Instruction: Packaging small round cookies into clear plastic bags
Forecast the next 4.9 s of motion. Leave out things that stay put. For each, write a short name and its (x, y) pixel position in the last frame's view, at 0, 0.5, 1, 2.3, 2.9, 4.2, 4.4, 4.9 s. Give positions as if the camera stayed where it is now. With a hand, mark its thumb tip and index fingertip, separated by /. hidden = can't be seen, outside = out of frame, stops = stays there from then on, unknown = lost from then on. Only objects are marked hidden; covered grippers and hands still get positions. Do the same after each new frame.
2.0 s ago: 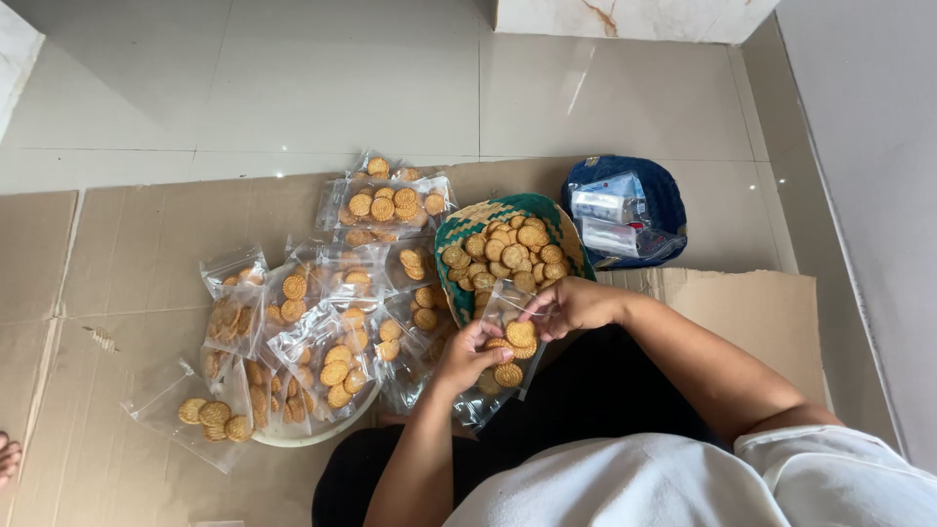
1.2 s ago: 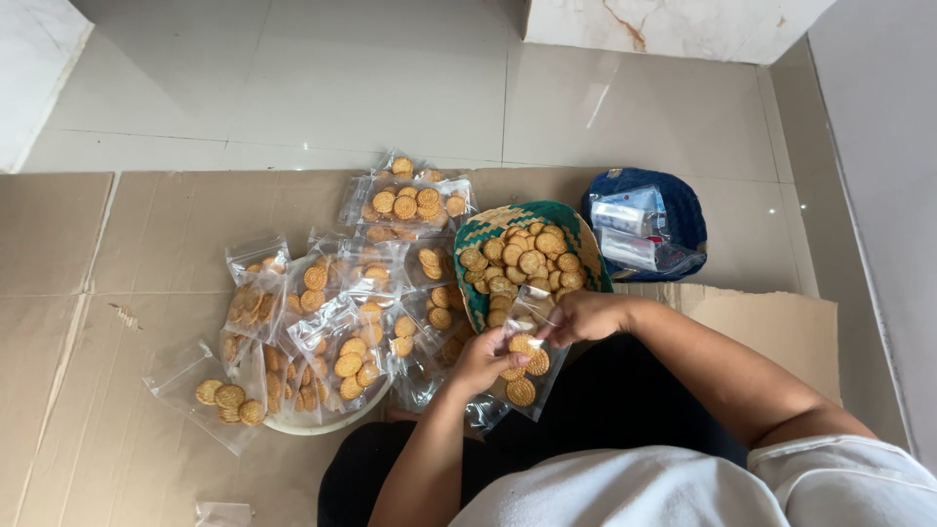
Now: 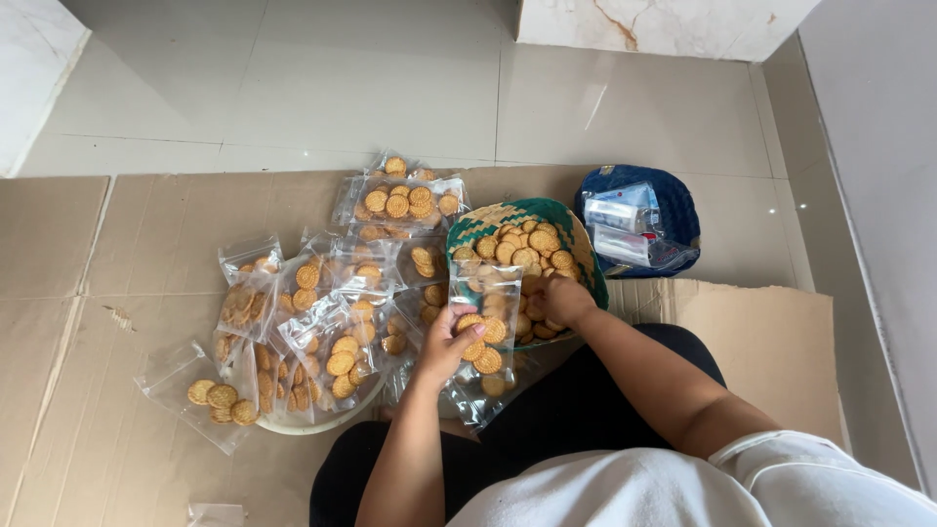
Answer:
clear zip bag of round cookies: (482, 321) (487, 357) (476, 350) (474, 355) (477, 358) (470, 350) stops
round golden cookie: (470, 326) (471, 362) (460, 354) (462, 359) hidden hidden hidden hidden
round golden cookie: hidden hidden (502, 281) (494, 344) (491, 356) (480, 344) stops
round golden cookie: hidden hidden hidden hidden hidden (495, 279) (490, 293) (481, 326)
left hand: (483, 330)/(473, 311) (485, 372)/(477, 339) (472, 365)/(467, 332) (470, 364)/(470, 336) (476, 365)/(480, 343) (473, 361)/(467, 326) stops
right hand: (531, 300)/(534, 290) (507, 296)/(509, 296) (510, 277)/(513, 260) (498, 338)/(491, 336) (508, 346)/(486, 348) (502, 283)/(503, 261) (494, 296)/(494, 279) (488, 331)/(483, 314)

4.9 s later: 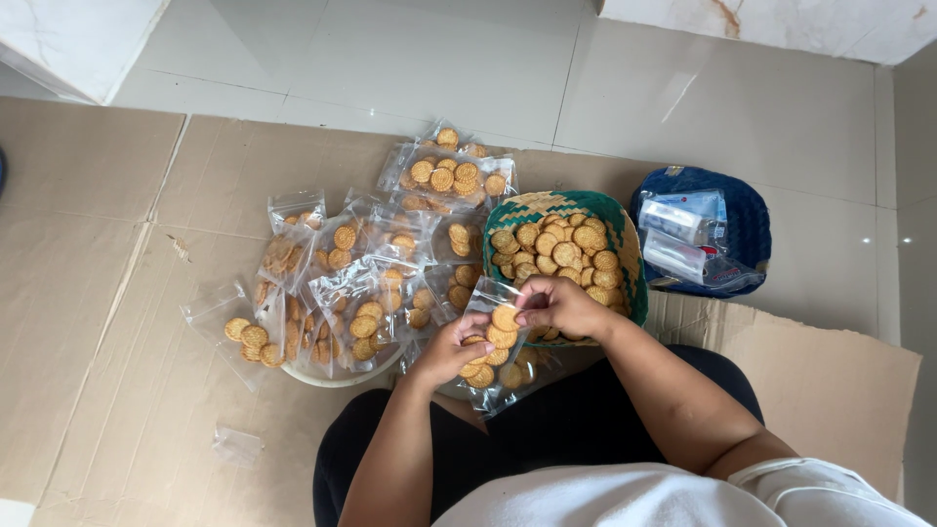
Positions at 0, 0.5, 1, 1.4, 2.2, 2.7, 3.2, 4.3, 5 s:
clear zip bag of round cookies: (489, 340) (496, 344) (498, 352) (473, 321) (484, 331) (494, 344) (495, 349) (504, 359) (513, 373)
round golden cookie: (507, 316) (497, 327) (492, 333) (460, 313) (472, 320) (483, 332) (486, 334) hidden hidden
round golden cookie: hidden hidden hidden hidden hidden (553, 272) (526, 301) (519, 338) (522, 347)
left hand: (493, 349)/(491, 315) (505, 349)/(493, 317) (505, 357)/(497, 326) (480, 330)/(463, 308) (488, 336)/(476, 315) (499, 353)/(498, 322) (498, 350)/(500, 318) (512, 345)/(512, 318) (515, 333)/(512, 324)
right hand: (513, 322)/(512, 304) (517, 333)/(512, 315) (519, 335)/(504, 326) (564, 264)/(563, 254) (531, 293)/(535, 281) (542, 272)/(555, 267) (524, 295)/(533, 288) (520, 334)/(518, 318) (506, 335)/(508, 327)

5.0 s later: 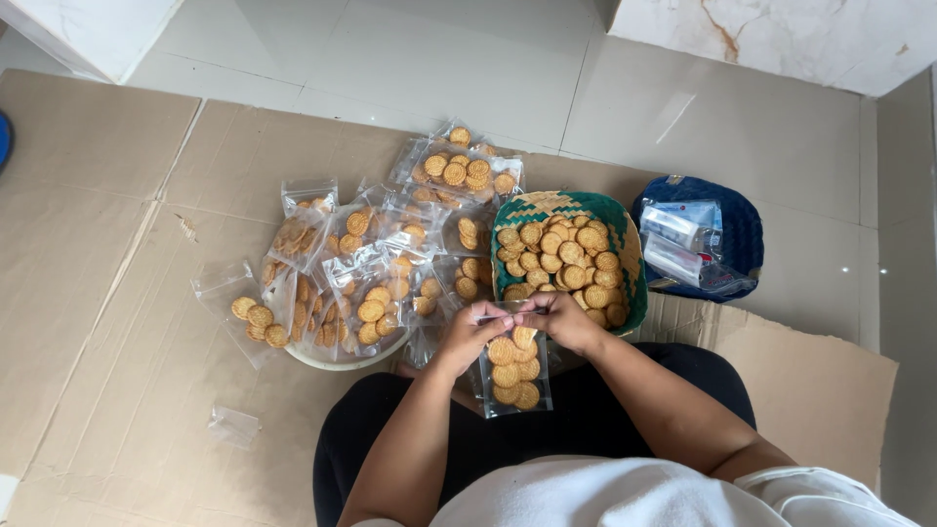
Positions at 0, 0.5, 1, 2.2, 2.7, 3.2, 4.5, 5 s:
clear zip bag of round cookies: (514, 360) (510, 354) (418, 294) (363, 292) (451, 313) (506, 355) (506, 347) (497, 351)
left hand: (518, 321)/(515, 313) (508, 327)/(508, 318) (363, 275)/(362, 277) (306, 278)/(309, 277) (428, 274)/(427, 280) (499, 311)/(495, 317) (493, 304)/(493, 301) (494, 308)/(492, 306)
right hand: (509, 323)/(511, 316) (506, 325)/(509, 321) (505, 371)/(498, 355) (433, 204)/(435, 212) (484, 246)/(469, 260) (499, 300)/(502, 305) (495, 304)/(500, 300) (492, 311)/(498, 308)

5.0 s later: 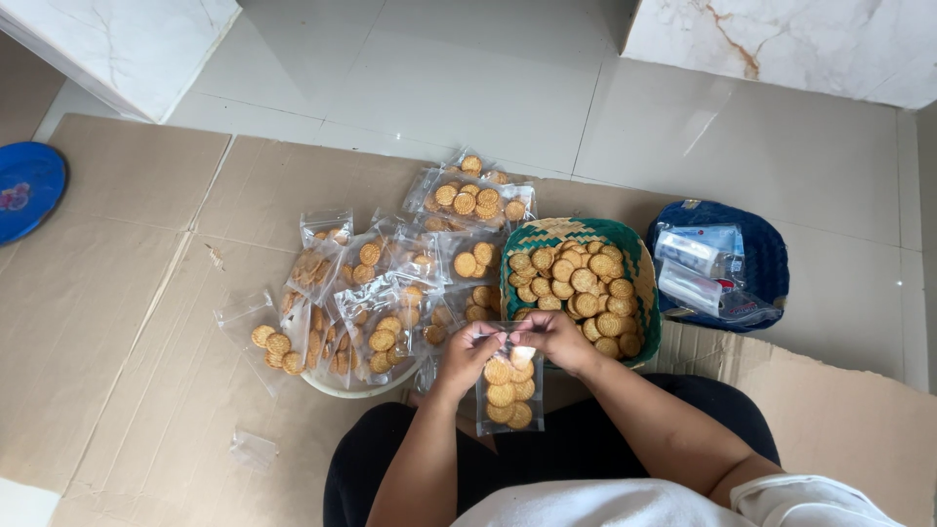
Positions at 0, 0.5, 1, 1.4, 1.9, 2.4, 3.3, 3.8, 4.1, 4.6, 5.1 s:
clear zip bag of round cookies: (509, 381) (510, 382) (508, 382) (509, 383) (506, 380) (516, 382) (511, 375) (499, 365) (470, 348) (467, 300) (467, 300)
left hand: (506, 337)/(504, 335) (507, 341)/(507, 338) (509, 339)/(508, 335) (503, 343)/(505, 337) (510, 340)/(508, 336) (506, 339)/(507, 337) (493, 332)/(491, 331) (472, 320)/(475, 321) (434, 307)/(436, 311) (408, 304)/(400, 299) (433, 311)/(415, 288)
right hand: (504, 340)/(510, 336) (505, 342)/(512, 338) (505, 339)/(509, 338) (503, 343)/(507, 341) (504, 339)/(509, 339) (504, 339)/(508, 337) (510, 333)/(514, 330) (516, 318)/(517, 323) (523, 316)/(524, 320) (579, 267)/(573, 273) (768, 263)/(776, 259)

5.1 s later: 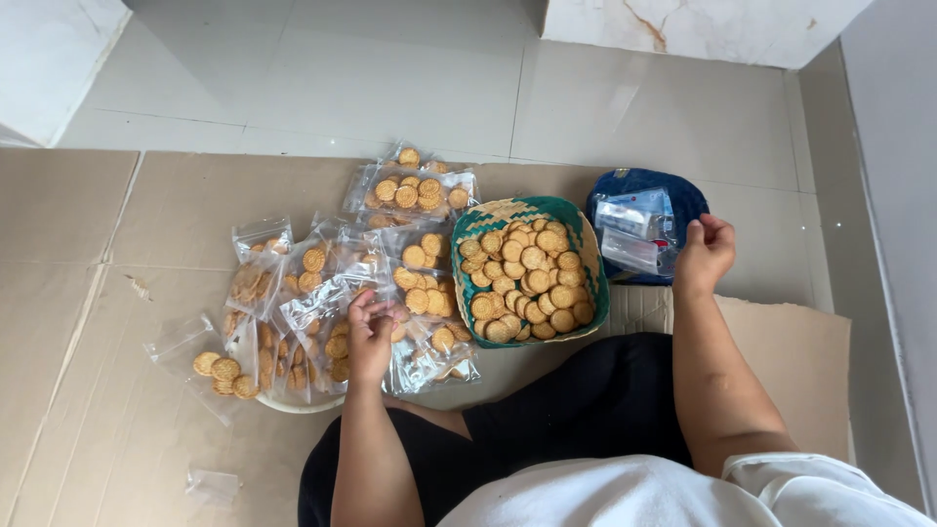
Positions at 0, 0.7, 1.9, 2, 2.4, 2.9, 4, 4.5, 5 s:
empty clear zip bag: hidden hidden (655, 241) (653, 222) (614, 256) (512, 365) (497, 353) (497, 363) (496, 363)
left hand: (388, 314)/(366, 292) (370, 309)/(359, 295) (368, 307)/(365, 296) (368, 308)/(365, 297) (395, 306)/(395, 294) (454, 326)/(537, 307) (459, 326)/(505, 293) (463, 328)/(517, 308) (463, 330)/(516, 304)
right hand: (695, 222)/(701, 218) (619, 260)/(638, 233) (683, 238)/(683, 239) (705, 232)/(717, 230) (677, 228)/(673, 214) (536, 306)/(523, 295) (491, 339)/(496, 297) (488, 343)/(483, 309) (492, 340)/(485, 311)

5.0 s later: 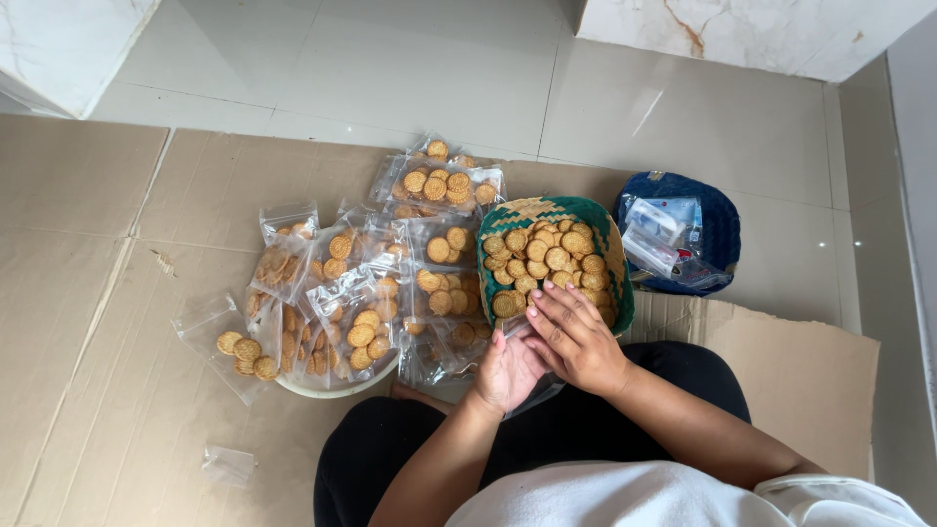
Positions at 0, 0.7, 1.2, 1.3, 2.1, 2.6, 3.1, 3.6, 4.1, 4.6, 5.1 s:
empty clear zip bag: (529, 363) (528, 353) (528, 360) (527, 361) (528, 362) (531, 361) (538, 353) (560, 377) (592, 350) (574, 369) (539, 378)
left hand: (495, 327)/(549, 304) (517, 340)/(553, 305) (509, 343)/(554, 304) (507, 342)/(554, 303) (507, 348)/(558, 308) (509, 348)/(552, 314) (525, 349)/(564, 316) (525, 323)/(533, 294) (524, 325)/(519, 334) (507, 321)/(508, 334) (514, 316)/(519, 329)
right hand: (527, 339)/(524, 310) (535, 332)/(536, 296) (531, 337)/(523, 319) (531, 337)/(525, 320) (536, 339)/(531, 324) (538, 340)/(534, 330) (548, 335)/(550, 333) (530, 314)/(527, 320) (528, 317)/(529, 326) (552, 308)/(553, 322) (546, 329)/(524, 324)

